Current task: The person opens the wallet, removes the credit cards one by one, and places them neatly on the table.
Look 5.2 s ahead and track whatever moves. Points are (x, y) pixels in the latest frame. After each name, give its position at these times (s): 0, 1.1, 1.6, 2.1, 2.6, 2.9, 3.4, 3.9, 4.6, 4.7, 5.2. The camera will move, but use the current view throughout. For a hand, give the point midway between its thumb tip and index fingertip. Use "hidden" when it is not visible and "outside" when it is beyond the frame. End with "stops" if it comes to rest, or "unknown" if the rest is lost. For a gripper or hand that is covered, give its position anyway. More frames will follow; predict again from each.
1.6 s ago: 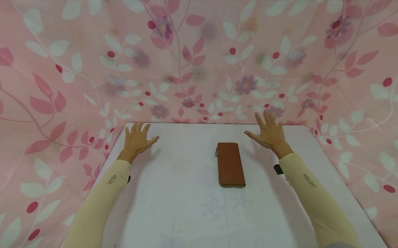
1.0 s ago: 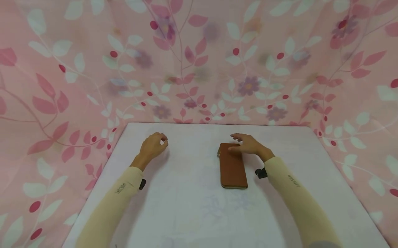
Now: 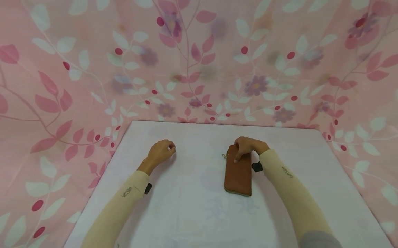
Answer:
brown zip wallet: (238, 171) (224, 154) (216, 156) stops
left hand: (173, 149) (206, 157) (198, 151) (199, 151) (224, 147) (224, 149) (221, 148) (212, 146) (211, 142) (211, 143) (206, 145)
right hand: (233, 153) (236, 142) (231, 150) stops

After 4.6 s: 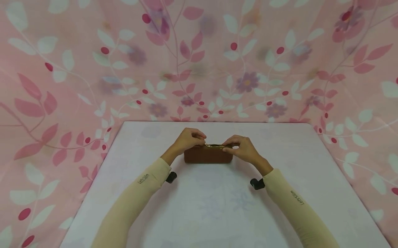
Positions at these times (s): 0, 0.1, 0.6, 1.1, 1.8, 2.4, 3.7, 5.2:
left hand: (204, 141) (203, 141) (199, 143) (190, 144) (188, 145) (177, 150) (181, 145) (186, 153)

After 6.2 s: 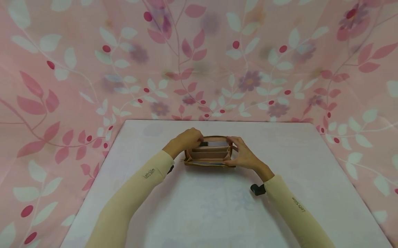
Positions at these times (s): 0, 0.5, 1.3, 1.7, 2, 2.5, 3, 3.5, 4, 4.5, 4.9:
plain black card: (203, 144) (203, 145) (202, 145) (201, 144) (201, 143) (198, 136) (189, 130) (173, 137) (169, 145) stops
left hand: (201, 142) (201, 142) (201, 143) (203, 142) (203, 141) (200, 130) (185, 122) (167, 132) (162, 141) (164, 143) (167, 143)

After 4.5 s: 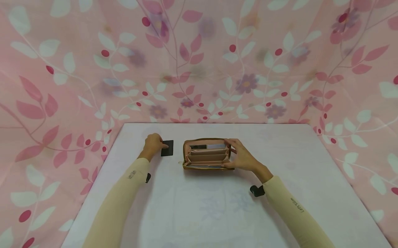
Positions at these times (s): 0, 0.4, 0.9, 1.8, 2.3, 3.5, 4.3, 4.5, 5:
black VIP card: (198, 147) (198, 147) (198, 147) (202, 147) (202, 147) (199, 143) (176, 134) (165, 137) (155, 144)
left hand: (163, 145) (165, 145) (175, 132) (200, 147) (200, 147) (201, 138) (171, 128) (160, 131) (147, 140)

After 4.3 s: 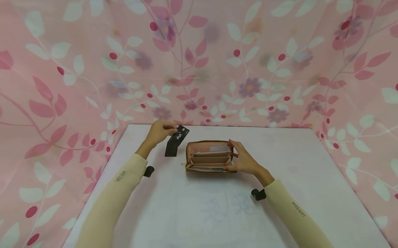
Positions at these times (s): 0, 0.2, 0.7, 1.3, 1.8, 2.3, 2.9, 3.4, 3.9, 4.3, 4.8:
black VIP card: (180, 135) (169, 138) (158, 145) (159, 148) (161, 149) stops
left hand: (175, 129) (164, 132) (151, 141) (153, 145) (154, 146) (155, 144) (157, 147) (160, 144) (191, 131) (215, 143) (218, 146)

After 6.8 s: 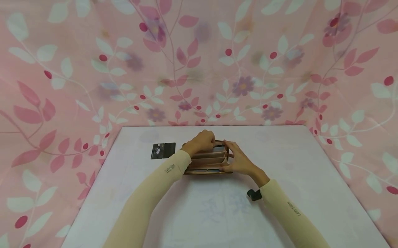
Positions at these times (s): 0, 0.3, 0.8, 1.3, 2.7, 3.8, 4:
black card with small lettering: hidden (217, 145) (215, 143) (210, 139) (159, 140) (145, 151) (146, 151)
left hand: (210, 147) (209, 144) (210, 140) (206, 134) (151, 139) (137, 153) (137, 153)

